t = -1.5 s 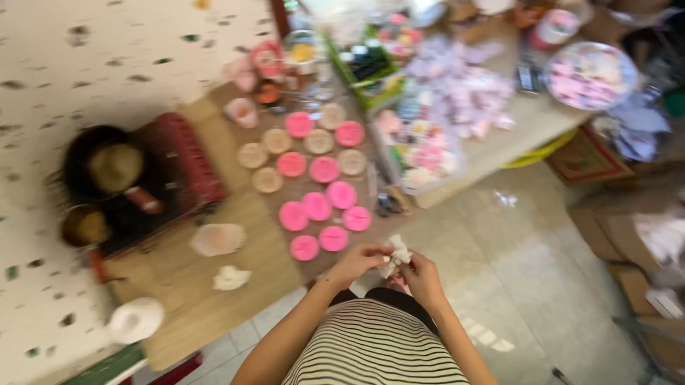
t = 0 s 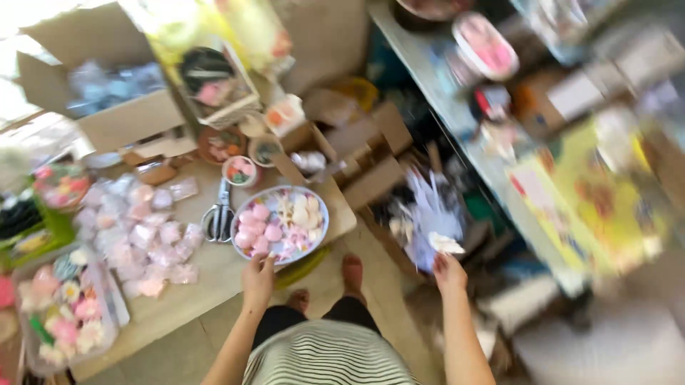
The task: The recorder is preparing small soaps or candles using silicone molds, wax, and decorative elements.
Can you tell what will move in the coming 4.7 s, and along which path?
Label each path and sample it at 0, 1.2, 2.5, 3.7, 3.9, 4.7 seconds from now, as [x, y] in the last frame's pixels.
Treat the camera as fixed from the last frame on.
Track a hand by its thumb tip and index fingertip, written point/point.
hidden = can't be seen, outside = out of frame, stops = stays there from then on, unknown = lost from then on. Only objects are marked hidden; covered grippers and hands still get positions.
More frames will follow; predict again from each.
left hand: [273, 257]/[273, 255] [96, 373]/[109, 364] outside [11, 382]/[22, 379] [49, 345]/[53, 336] [32, 346]/[33, 340]
right hand: [446, 253]/[443, 250] [204, 231]/[209, 241] [47, 311]/[35, 295] [77, 281]/[86, 276] [82, 281]/[91, 276] [21, 146]/[26, 143]

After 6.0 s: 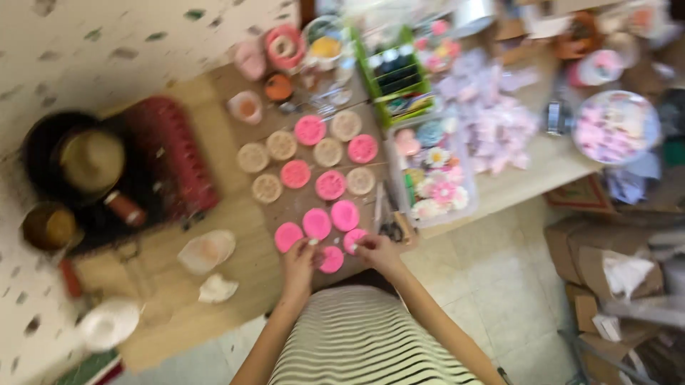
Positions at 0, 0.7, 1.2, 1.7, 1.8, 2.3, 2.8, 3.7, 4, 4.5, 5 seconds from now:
large silver scissors: [557, 111] [557, 111] [553, 108] [516, 172] [475, 219] [374, 317] [353, 325] [372, 342] [427, 298] [426, 289] [403, 330]
white candle wick: [334, 246] [256, 276] [275, 272] [316, 253] [321, 250] [329, 250] [325, 258] [333, 296] [320, 257] [305, 215] [337, 257]
left hand: [312, 243]/[316, 241] [254, 267]/[254, 260] [269, 264]/[271, 261] [311, 243]/[309, 236] [318, 238]/[316, 231] [322, 258]/[313, 245] [320, 261]/[306, 254] [336, 300]/[344, 283] [309, 241]/[312, 229] [299, 218]/[293, 206] [341, 244]/[337, 220]
right hand: [355, 248]/[353, 248] [546, 149]/[545, 146] [535, 137]/[565, 127] [508, 192]/[506, 181] [461, 228]/[454, 219] [375, 310]/[382, 281] [367, 317]/[388, 296] [381, 339]/[395, 333] [420, 291]/[426, 303] [425, 287]/[429, 302] [397, 314]/[410, 308]

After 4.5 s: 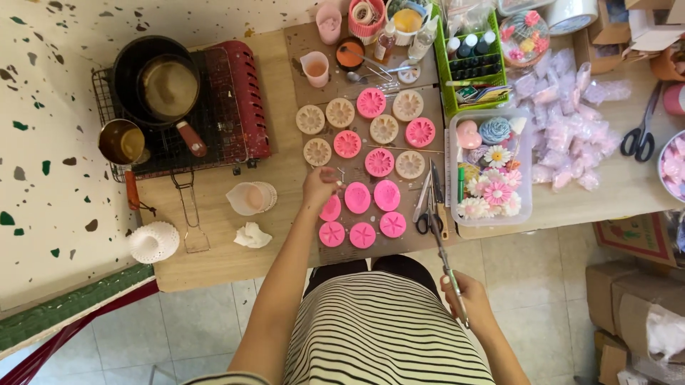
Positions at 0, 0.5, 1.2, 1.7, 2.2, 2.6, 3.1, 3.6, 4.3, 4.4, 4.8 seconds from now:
large silver scissors: [448, 269] [421, 273] [419, 273] [410, 277] [416, 283] [414, 279] [412, 280] [413, 280] [411, 279] [411, 285] [410, 289]
white candle wick: [341, 182] [367, 220] [364, 239] [367, 237] [376, 233] [375, 240] [371, 244] [371, 240] [365, 244] [367, 244] hidden
left hand: [336, 184]/[332, 171] [374, 208]/[375, 185] [361, 238]/[380, 226] [364, 235]/[377, 223] [362, 240]/[381, 218] [366, 243]/[386, 227] [367, 247]/[386, 230] [362, 245]/[388, 227] [365, 243]/[381, 231] [362, 242]/[381, 233] [376, 256]/[393, 243]
right hand: [445, 275]/[445, 291] [413, 286]/[427, 286] [416, 293]/[438, 292] [413, 298]/[421, 301] [409, 300]/[423, 300] [408, 298]/[424, 298] [406, 297]/[420, 296] [407, 299]/[419, 300] [406, 299]/[421, 300] [404, 300]/[419, 302] [407, 302]/[422, 313]

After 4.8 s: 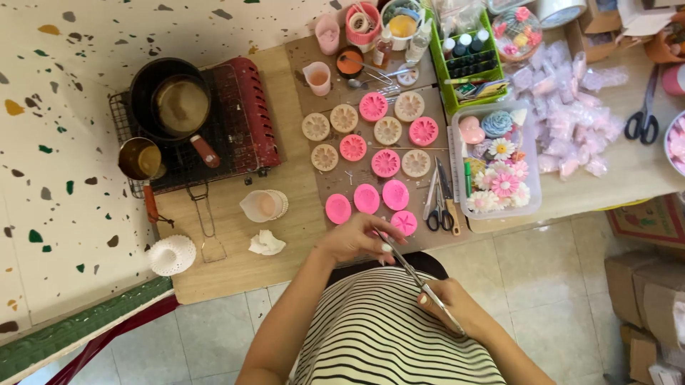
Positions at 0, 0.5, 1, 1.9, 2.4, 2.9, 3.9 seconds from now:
large silver scissors: [420, 281] [449, 263] [462, 250] hidden hidden [452, 239] [406, 246]
white candle wick: hidden hidden hidden [367, 26] [364, 24] [350, 79] [366, 191]
left hand: [384, 250]/[400, 237] [347, 193]/[348, 178] [361, 81]/[356, 68] [362, 17]/[355, 22] [358, 16]/[355, 16] [342, 62]/[343, 61] [358, 192]/[356, 185]
right hand: [417, 294]/[433, 306] [447, 272]/[453, 297] [462, 272]/[460, 293] unknown

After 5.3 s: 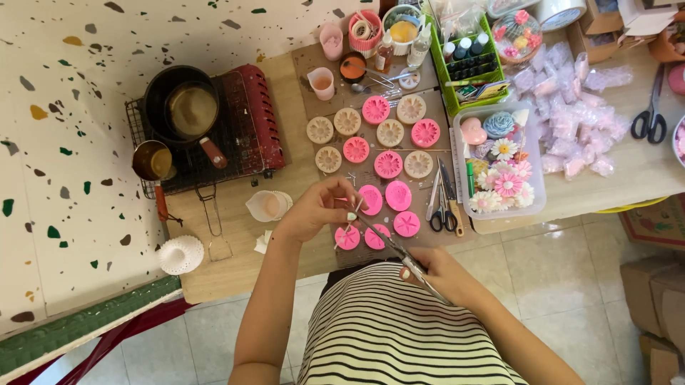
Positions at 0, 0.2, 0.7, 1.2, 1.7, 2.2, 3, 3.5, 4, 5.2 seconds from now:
large silver scissors: [405, 258] [405, 260] [402, 271] [438, 256] [429, 256] [427, 253] [426, 258] [419, 253] [419, 256] [449, 252]
white candle wick: [348, 225] [342, 235] [350, 250] [349, 192] [360, 197] [367, 214] [366, 218] [370, 212] [365, 220] [356, 186]
left hand: [349, 215]/[347, 198] [348, 221]/[356, 210] [357, 237]/[367, 225] [347, 189]/[349, 177] [360, 184]/[360, 164] [373, 198]/[382, 173] [362, 214]/[379, 200] [363, 211]/[380, 195] [363, 217]/[375, 206] [355, 193]/[353, 180]
right hand: [400, 272]/[414, 274] [399, 275]/[414, 279] [395, 283]/[415, 291] [434, 262]/[444, 284] [424, 263]/[434, 269] [418, 266]/[436, 264] [416, 270]/[435, 270] [414, 270]/[427, 273] [412, 271]/[428, 275] [445, 255]/[451, 280]

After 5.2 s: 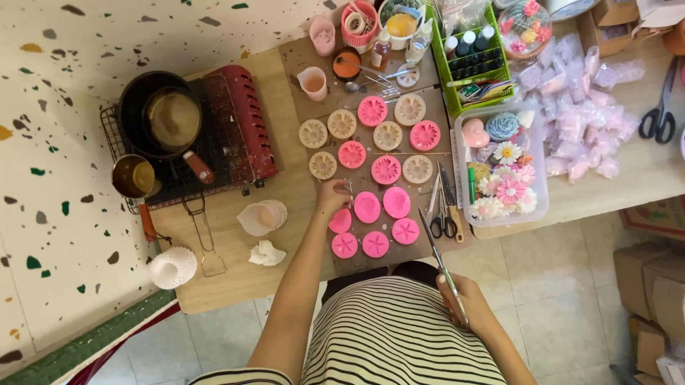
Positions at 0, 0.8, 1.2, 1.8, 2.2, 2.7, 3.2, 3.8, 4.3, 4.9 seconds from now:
large silver scissors: [443, 269] [482, 220] [473, 221] [468, 225] [471, 222] [485, 150] [466, 181] [446, 196] [413, 245] [412, 256]
white candle wick: hidden hidden hidden [358, 11] outside [397, 154] [377, 200] [377, 214] [373, 199] [378, 206]
left hand: [348, 198]/[346, 184] [360, 16]/[355, 12] [360, 11]/[355, 8] [354, 11]/[352, 9] outside [378, 149]/[376, 149] [353, 189]/[356, 194] [371, 217]/[370, 212] [366, 208]/[368, 202] [368, 212]/[371, 211]
right hand: [439, 274]/[445, 298] [480, 233]/[472, 252] [469, 230]/[464, 249] [465, 235]/[460, 252] [465, 227]/[458, 242] [427, 171]/[448, 179] [407, 209]/[432, 207] [415, 219]/[432, 219] [408, 267]/[420, 251] [405, 273]/[417, 268]

